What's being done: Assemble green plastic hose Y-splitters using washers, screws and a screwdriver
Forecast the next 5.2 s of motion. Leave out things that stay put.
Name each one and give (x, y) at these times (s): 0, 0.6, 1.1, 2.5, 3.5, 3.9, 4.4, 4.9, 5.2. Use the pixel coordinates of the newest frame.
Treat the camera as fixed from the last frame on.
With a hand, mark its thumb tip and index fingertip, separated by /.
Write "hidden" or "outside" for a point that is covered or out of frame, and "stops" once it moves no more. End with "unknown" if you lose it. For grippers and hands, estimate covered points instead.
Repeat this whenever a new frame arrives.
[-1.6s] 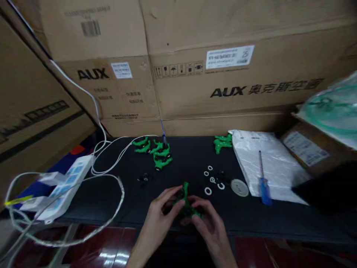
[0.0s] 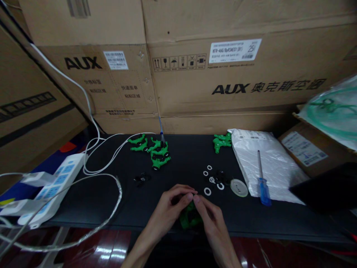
green Y-splitter: (190, 215) (189, 207) (188, 211) (184, 200) (179, 197) (181, 202) (179, 205) (179, 207) (179, 208)
white washer: (208, 191) (208, 191) (208, 191) (208, 191) (205, 189) (193, 195) (186, 201) (186, 204) (185, 207)
left hand: (194, 193)/(198, 195) (190, 194)/(195, 197) (186, 196)/(187, 207) (177, 189)/(179, 179) (182, 196)/(178, 191) (186, 208)/(182, 200) (187, 209)/(183, 201) (187, 211)/(184, 205) (188, 212)/(184, 206)
right hand: (195, 196)/(186, 200) (192, 201)/(182, 193) (193, 203)/(181, 203) (190, 206)/(188, 193) (204, 191)/(203, 188) (196, 201)/(192, 200) (192, 210)/(184, 203) (192, 216)/(185, 211) (189, 220)/(183, 213)

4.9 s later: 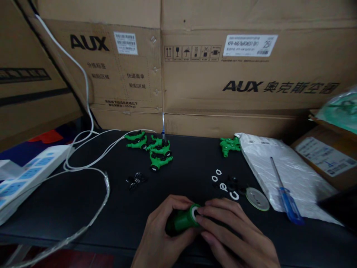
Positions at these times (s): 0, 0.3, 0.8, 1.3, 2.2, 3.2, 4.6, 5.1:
green Y-splitter: (185, 219) (185, 221) (187, 219) (187, 215) (182, 219) (181, 207) (176, 201) (176, 201)
black threaded adapter: hidden hidden (233, 181) (233, 184) (197, 217) (196, 218) (192, 214) (193, 214)
left hand: (195, 226)/(192, 216) (197, 227)/(192, 218) (198, 228)/(192, 216) (195, 221)/(188, 206) (196, 226)/(192, 209) (184, 207)/(172, 176) (177, 198)/(168, 173) (176, 196)/(167, 173)
right hand: (206, 233)/(197, 224) (203, 240)/(195, 226) (218, 227)/(208, 220) (236, 187)/(231, 178) (211, 227)/(191, 203) (202, 226)/(194, 211) (196, 214)/(190, 211) (189, 217)/(186, 212)

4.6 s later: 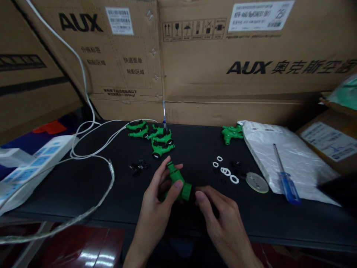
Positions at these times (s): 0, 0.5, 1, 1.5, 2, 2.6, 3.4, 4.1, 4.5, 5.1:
black threaded adapter: (193, 194) (194, 194) (193, 195) (200, 196) (198, 189) (188, 185) (188, 191) (190, 187) stops
white washer: (224, 170) (224, 170) (224, 170) (224, 170) (224, 171) (193, 186) (187, 191) (190, 187) stops
left hand: (179, 181)/(169, 160) (177, 180)/(168, 159) (177, 181)/(166, 159) (184, 188)/(174, 169) (178, 186)/(170, 177) (167, 175)/(163, 163) (167, 178)/(165, 163) (174, 180)/(175, 173) stops
right hand: (196, 195)/(191, 193) (190, 198)/(187, 194) (189, 190)/(185, 200) (215, 191)/(211, 194) (224, 172)/(224, 168) (195, 193)/(189, 183) (192, 190)/(179, 180) (196, 191)/(193, 180) (190, 200)/(185, 190) (197, 193)/(188, 192)

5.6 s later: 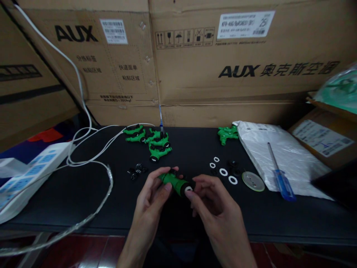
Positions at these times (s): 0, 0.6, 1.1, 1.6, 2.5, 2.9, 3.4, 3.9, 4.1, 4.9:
green Y-splitter: (177, 184) (175, 182) (181, 179) (173, 180) (189, 186) (190, 190) (188, 187) stops
black threaded adapter: (187, 190) (184, 188) (188, 186) (180, 187) (185, 191) (188, 193) (186, 190) stops
white washer: (189, 191) (185, 189) (189, 187) (181, 187) (185, 192) (187, 194) (186, 191) stops
left hand: (171, 183)/(168, 170) (171, 181)/(169, 168) (179, 185)/(184, 173) (181, 186)/(181, 172) (186, 189)/(187, 177) (188, 192)/(186, 178) (187, 191)/(184, 179) (187, 189)/(184, 178) (186, 189)/(182, 178) (188, 190)/(184, 170)
right hand: (188, 190)/(191, 186) (185, 188)/(179, 180) (195, 183)/(179, 176) (182, 188)/(174, 177) (183, 203)/(178, 180) (191, 198)/(181, 182) (189, 195)/(181, 181) (189, 196)/(182, 181) (188, 198)/(182, 181) (191, 196)/(183, 179)

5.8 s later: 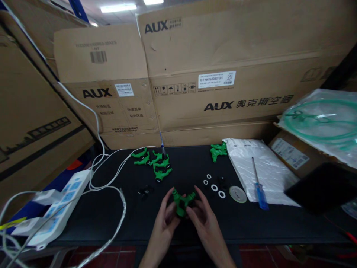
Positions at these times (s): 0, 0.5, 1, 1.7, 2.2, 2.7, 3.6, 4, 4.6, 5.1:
green Y-splitter: (182, 203) (185, 183) (181, 172) (169, 166) stops
green Y-splitter: (162, 174) (162, 174) (156, 171) (143, 168) stops
green Y-splitter: (216, 152) (216, 152) (216, 152) (216, 152) (216, 152) (216, 152) (190, 184) (172, 206) (179, 205) (179, 205)
left hand: (182, 213)/(173, 188) (176, 197)/(176, 185) (164, 181)/(162, 171) (181, 192)/(186, 199) (179, 199)/(180, 200) (186, 193)/(184, 207) (160, 216)/(165, 215) (152, 195)/(152, 184) (152, 194)/(154, 191) (157, 201)/(158, 197)
right hand: (190, 207)/(195, 189) (189, 199)/(193, 184) (184, 176)/(184, 166) (188, 192)/(182, 192) (195, 194)/(190, 207) (185, 201)/(178, 210) unknown

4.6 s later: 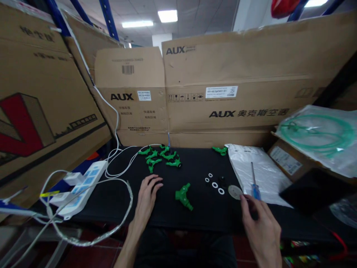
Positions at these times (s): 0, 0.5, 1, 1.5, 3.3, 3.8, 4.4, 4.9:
blue-handled screwdriver: (255, 189) (256, 191) (256, 192) (269, 196) hidden hidden (241, 188) (252, 184)
small black valve knob: hidden (167, 187) (169, 184) (170, 180) hidden (183, 188) (183, 188) hidden
small silver screw: hidden (147, 191) (147, 191) (147, 191) (147, 191) (159, 189) (176, 186) hidden
left hand: (161, 183)/(162, 181) (166, 187)/(167, 183) (166, 182)/(171, 181) (169, 177)/(170, 176) (183, 192)/(185, 181) (147, 189)/(146, 189) (174, 183)/(173, 184) (182, 185)/(185, 181)
right hand: (238, 200)/(238, 196) (248, 201)/(262, 196) (252, 196)/(261, 199) (269, 201)/(277, 206) unknown

